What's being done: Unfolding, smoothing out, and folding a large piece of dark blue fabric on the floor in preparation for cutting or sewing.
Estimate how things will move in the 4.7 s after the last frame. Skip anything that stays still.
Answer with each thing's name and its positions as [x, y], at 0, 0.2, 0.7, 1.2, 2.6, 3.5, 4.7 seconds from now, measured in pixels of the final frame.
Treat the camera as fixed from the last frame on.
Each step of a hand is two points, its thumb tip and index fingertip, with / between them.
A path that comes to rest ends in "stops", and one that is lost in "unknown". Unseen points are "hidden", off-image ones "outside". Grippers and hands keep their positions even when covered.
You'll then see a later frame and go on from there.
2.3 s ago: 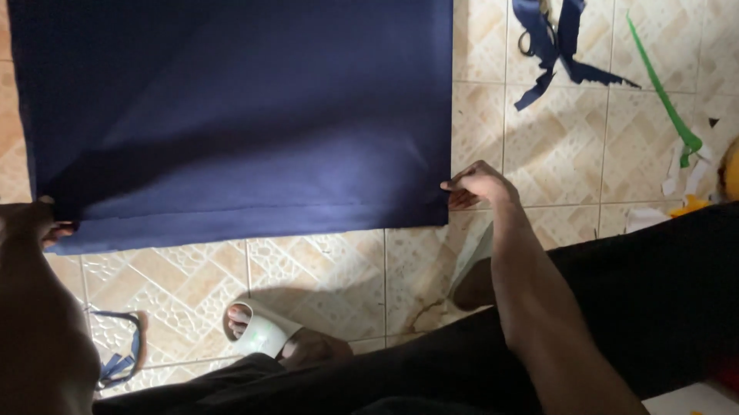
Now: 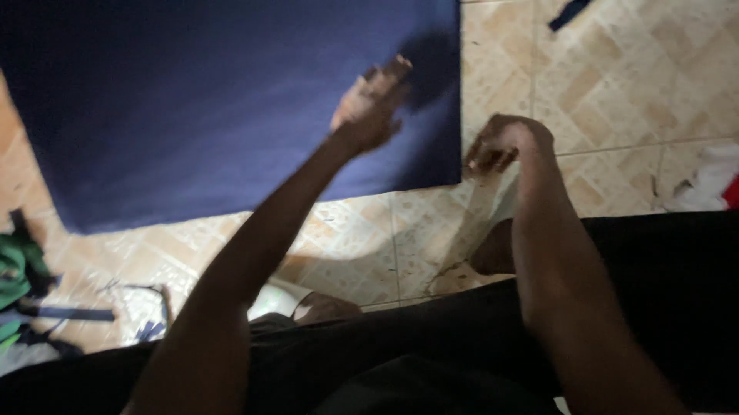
dark blue fabric sheet: [231, 98] [231, 98] [231, 98] [231, 98] [266, 104] [269, 113] [276, 122]
left hand: [395, 123]/[405, 77] [438, 144]/[439, 96] [459, 158]/[455, 105] [446, 166]/[445, 128] [452, 151]/[443, 133] [462, 155]/[466, 123] [454, 171]/[453, 155]
right hand: [473, 162]/[467, 163] [483, 111]/[481, 115] outside [378, 14]/[369, 8] [444, 48]/[444, 40] [447, 52]/[462, 65] [451, 96]/[457, 91]

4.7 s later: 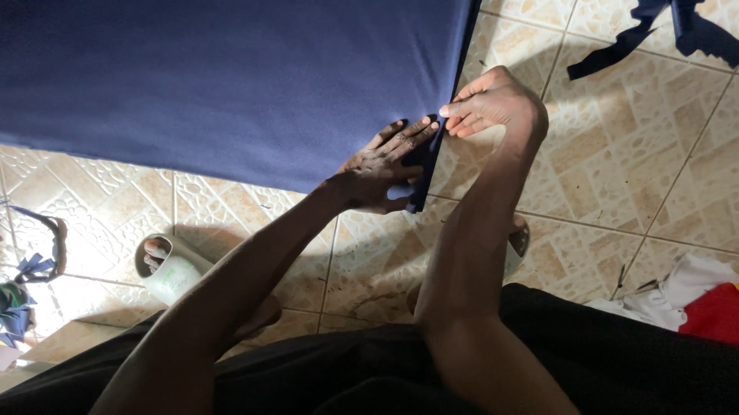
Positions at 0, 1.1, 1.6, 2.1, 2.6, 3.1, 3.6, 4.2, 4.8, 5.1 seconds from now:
dark blue fabric sheet: [237, 81] [230, 82] [236, 88] [238, 87] [244, 88] [233, 95] hidden hidden hidden hidden
left hand: [417, 200]/[422, 182] [415, 210]/[429, 194] [425, 180]/[432, 133] [423, 209]/[433, 130] [420, 211]/[437, 135] [417, 208]/[440, 135] [418, 157]/[427, 120] [430, 182]/[446, 136] [423, 188]/[438, 149] [430, 184]/[442, 146]
right hand: [438, 115]/[449, 111] [442, 118]/[452, 116] [450, 81]/[463, 90] [452, 88]/[458, 93] [424, 126]/[443, 136] [434, 139]/[442, 131] [483, 25]/[482, 40] outside outside outside

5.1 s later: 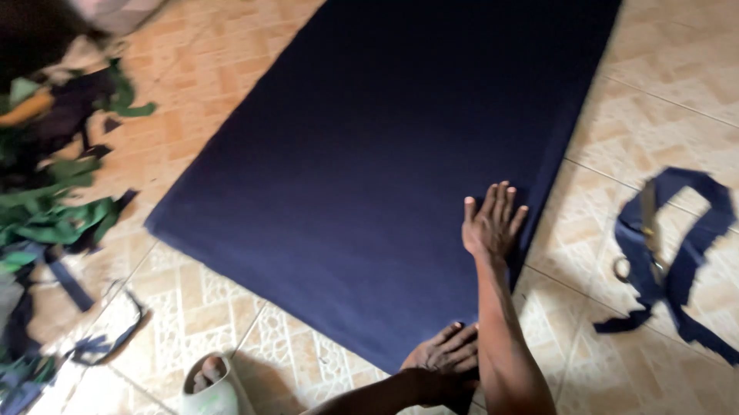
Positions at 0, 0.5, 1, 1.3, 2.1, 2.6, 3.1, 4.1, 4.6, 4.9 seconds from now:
left hand: [475, 382]/[487, 351] outside/[460, 406] outside unknown
right hand: [467, 200]/[493, 185] [430, 247]/[431, 234] unknown

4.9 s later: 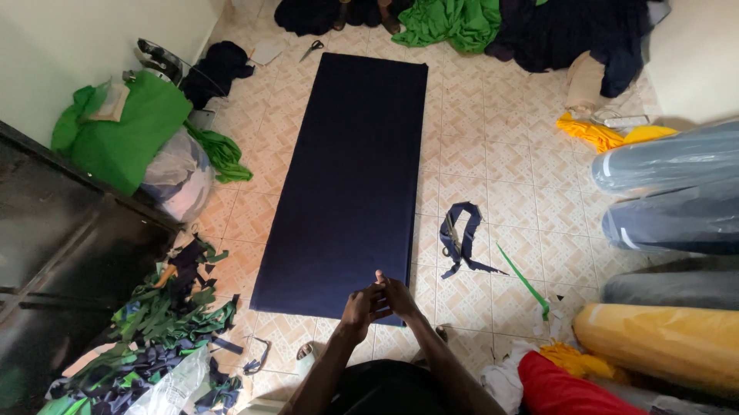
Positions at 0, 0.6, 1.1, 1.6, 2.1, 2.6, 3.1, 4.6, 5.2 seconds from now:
dark blue fabric sheet: hidden hidden hidden [369, 179] [339, 158] [375, 178] [370, 181] [379, 165] [392, 151]
left hand: [382, 281]/[388, 286] [368, 283]/[379, 287] [346, 276]/[357, 276] [310, 118]/[330, 148] [349, 203]/[347, 219] [349, 278]/[341, 282] [338, 298]/[334, 296] [391, 266]/[384, 261] [391, 256]/[386, 266]
right hand: [377, 272]/[374, 293] [381, 275]/[376, 283] [388, 261]/[380, 268] [406, 116]/[372, 106] [381, 257]/[370, 262] [430, 275]/[428, 282] [428, 273]/[439, 262] [377, 294]/[382, 296] [384, 274]/[389, 280]

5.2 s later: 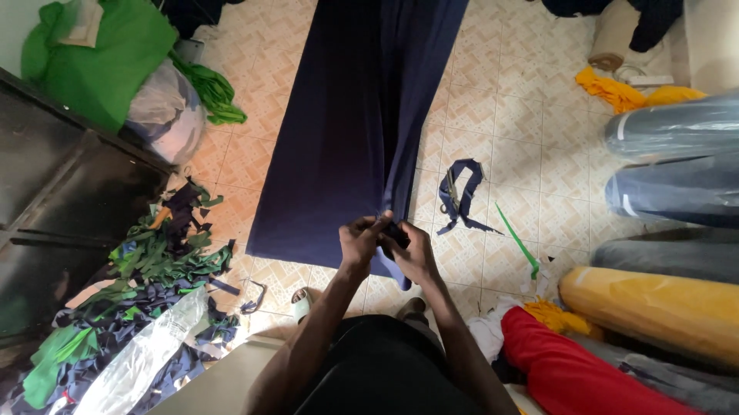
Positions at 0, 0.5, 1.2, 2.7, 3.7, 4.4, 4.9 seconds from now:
dark blue fabric sheet: [398, 98] [372, 95] [367, 141] [391, 140] [390, 116] [397, 130] [399, 146]
left hand: [389, 213]/[383, 223] [334, 212]/[340, 220] [253, 241]/[247, 244] [242, 187]/[224, 201] [255, 204]/[243, 212] [296, 218]/[283, 224] [384, 255]/[375, 250]
right hand: [381, 232]/[386, 238] [386, 230]/[397, 244] [474, 235]/[470, 239] [548, 217]/[547, 223] [520, 226]/[522, 224] [487, 241]/[490, 240] [400, 257]/[402, 251]

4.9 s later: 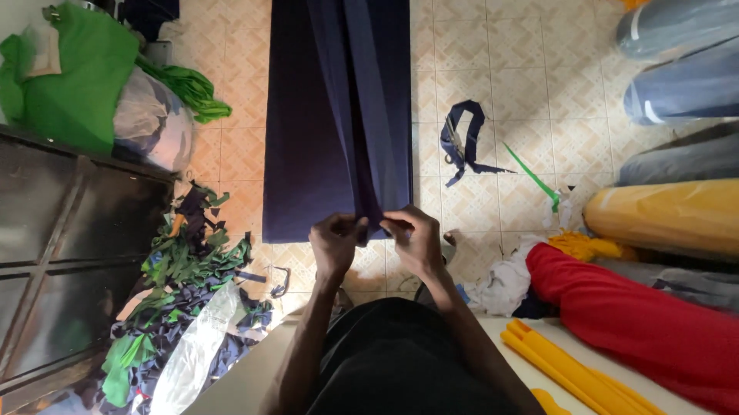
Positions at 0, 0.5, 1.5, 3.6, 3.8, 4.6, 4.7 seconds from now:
dark blue fabric sheet: [358, 104] [351, 107] [371, 115] [168, 145] [180, 146] [272, 138] [282, 147]
left hand: [369, 221]/[359, 218] [338, 209]/[329, 213] [376, 213]/[375, 213] unknown
right hand: [382, 220]/[383, 214] [412, 226]/[411, 223] [380, 232]/[381, 227] [373, 250]/[377, 250] [375, 246]/[378, 250] [446, 170]/[446, 173] [440, 171]/[441, 175]

